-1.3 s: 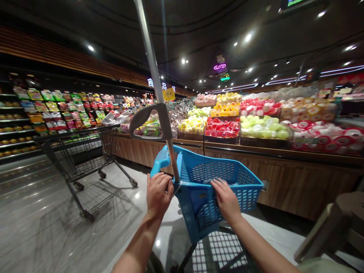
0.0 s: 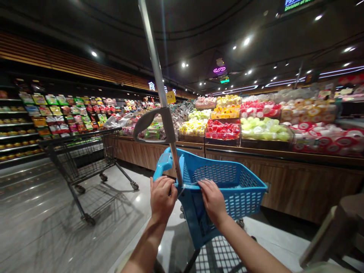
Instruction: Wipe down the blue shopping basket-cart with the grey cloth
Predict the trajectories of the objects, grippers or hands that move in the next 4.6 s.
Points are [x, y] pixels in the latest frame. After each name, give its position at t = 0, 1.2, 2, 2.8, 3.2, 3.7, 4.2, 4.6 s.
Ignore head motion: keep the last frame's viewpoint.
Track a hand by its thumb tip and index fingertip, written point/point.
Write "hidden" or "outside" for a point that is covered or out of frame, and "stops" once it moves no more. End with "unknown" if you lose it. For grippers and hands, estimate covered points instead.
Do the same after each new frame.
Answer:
grey cloth: [202, 190] [198, 191] [214, 196] [222, 195] [204, 199] [216, 202] [214, 198] [207, 200]
right hand: [204, 190]/[197, 182] [200, 192]/[192, 182] [214, 190]/[207, 182] [224, 194]/[217, 185] [206, 191]/[200, 182] [215, 195]/[208, 185] [213, 193]/[207, 183] [208, 194]/[201, 184]

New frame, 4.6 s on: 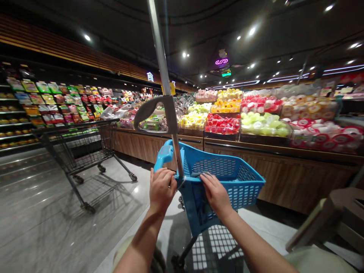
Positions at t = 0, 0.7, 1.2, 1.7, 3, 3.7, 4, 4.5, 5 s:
grey cloth: [205, 191] [205, 192] [210, 193] [211, 191] [208, 186] [220, 182] [222, 183] [199, 193] [217, 185]
left hand: [174, 177]/[178, 176] [178, 177]/[181, 177] [177, 178]/[180, 177] [179, 177]/[181, 177] [178, 177]/[181, 177] [169, 175]/[173, 175] [170, 175]/[173, 175] [167, 175]/[170, 176] [166, 176]/[169, 176]
right hand: [207, 186]/[200, 176] [207, 184]/[200, 175] [213, 186]/[206, 176] [215, 185]/[208, 175] [212, 186]/[205, 175] [225, 188]/[216, 178] [226, 188]/[218, 178] [202, 187]/[193, 175] [221, 190]/[212, 179]

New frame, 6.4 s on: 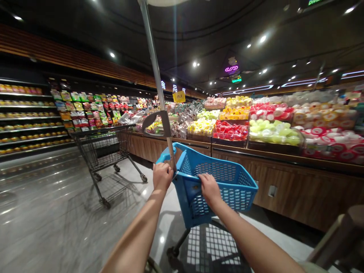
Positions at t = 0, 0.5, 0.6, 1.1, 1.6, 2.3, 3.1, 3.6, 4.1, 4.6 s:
grey cloth: [204, 192] [205, 198] [212, 201] [195, 195] [212, 199] [198, 198] [213, 199] [207, 200] [231, 204] [207, 201]
left hand: [171, 167]/[171, 172] [169, 168]/[170, 173] [170, 168]/[170, 174] [169, 169]/[170, 175] [170, 169]/[170, 175] [174, 171]/[174, 177] [178, 171]/[178, 177] [175, 171]/[175, 176] stops
right hand: [204, 182]/[198, 175] [205, 185]/[199, 176] [211, 186]/[205, 177] [194, 183]/[190, 173] [212, 189]/[205, 178] [194, 180]/[190, 174] [210, 181]/[204, 176] [205, 183]/[199, 176] [226, 184]/[221, 180] [205, 184]/[199, 176]

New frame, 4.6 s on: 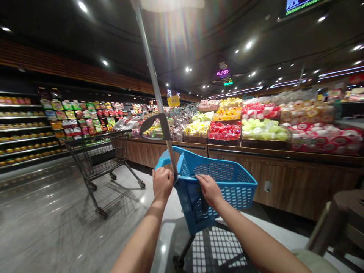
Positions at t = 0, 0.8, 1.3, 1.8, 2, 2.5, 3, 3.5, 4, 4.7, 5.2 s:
grey cloth: [204, 199] [240, 205] [192, 196] [206, 200] [209, 200] [194, 198] [215, 202] [194, 200] [228, 205] [194, 201] [218, 203]
right hand: [202, 182]/[195, 176] [232, 184]/[226, 179] [189, 178]/[185, 173] [198, 181]/[195, 176] [203, 180]/[199, 177] [191, 182]/[186, 174] [211, 184]/[205, 178] [192, 182]/[186, 175] [222, 186]/[215, 180] [193, 183]/[187, 175] [214, 186]/[208, 179]

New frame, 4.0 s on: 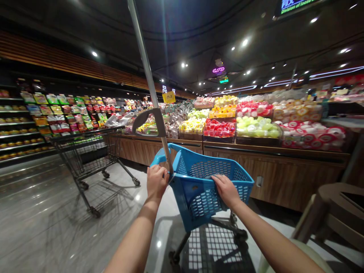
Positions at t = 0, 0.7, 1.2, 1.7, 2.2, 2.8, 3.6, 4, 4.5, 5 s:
grey cloth: [222, 201] [189, 199] [212, 200] [191, 200] [221, 200] [194, 200] [221, 201] [197, 200] [226, 201] [192, 200]
right hand: [217, 183]/[210, 177] [188, 181]/[182, 173] [209, 183]/[203, 176] [191, 181]/[185, 172] [217, 184]/[211, 177] [193, 182]/[186, 174] [215, 182]/[210, 176] [195, 182]/[189, 175] [222, 184]/[215, 178] [192, 182]/[185, 174]

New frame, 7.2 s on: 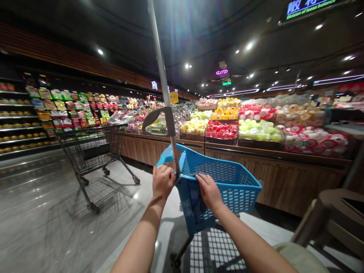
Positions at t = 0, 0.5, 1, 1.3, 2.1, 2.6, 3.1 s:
blue shopping basket-cart: [207, 187] [207, 188] [208, 189] [208, 189] [209, 186] [211, 182] [211, 180]
grey cloth: [203, 202] [218, 203] [191, 201] [198, 201] [222, 201] [207, 197] [216, 195]
left hand: [174, 171]/[174, 175] [174, 171]/[174, 176] [174, 171]/[175, 177] [174, 172]/[175, 176] [180, 174]/[181, 177] [192, 178]/[191, 179] [188, 174]/[189, 173]
right hand: [202, 184]/[195, 175] [216, 187]/[209, 178] [192, 183]/[186, 173] [199, 185]/[192, 175] [221, 183]/[214, 176] [207, 182]/[202, 172] [215, 181]/[209, 173]

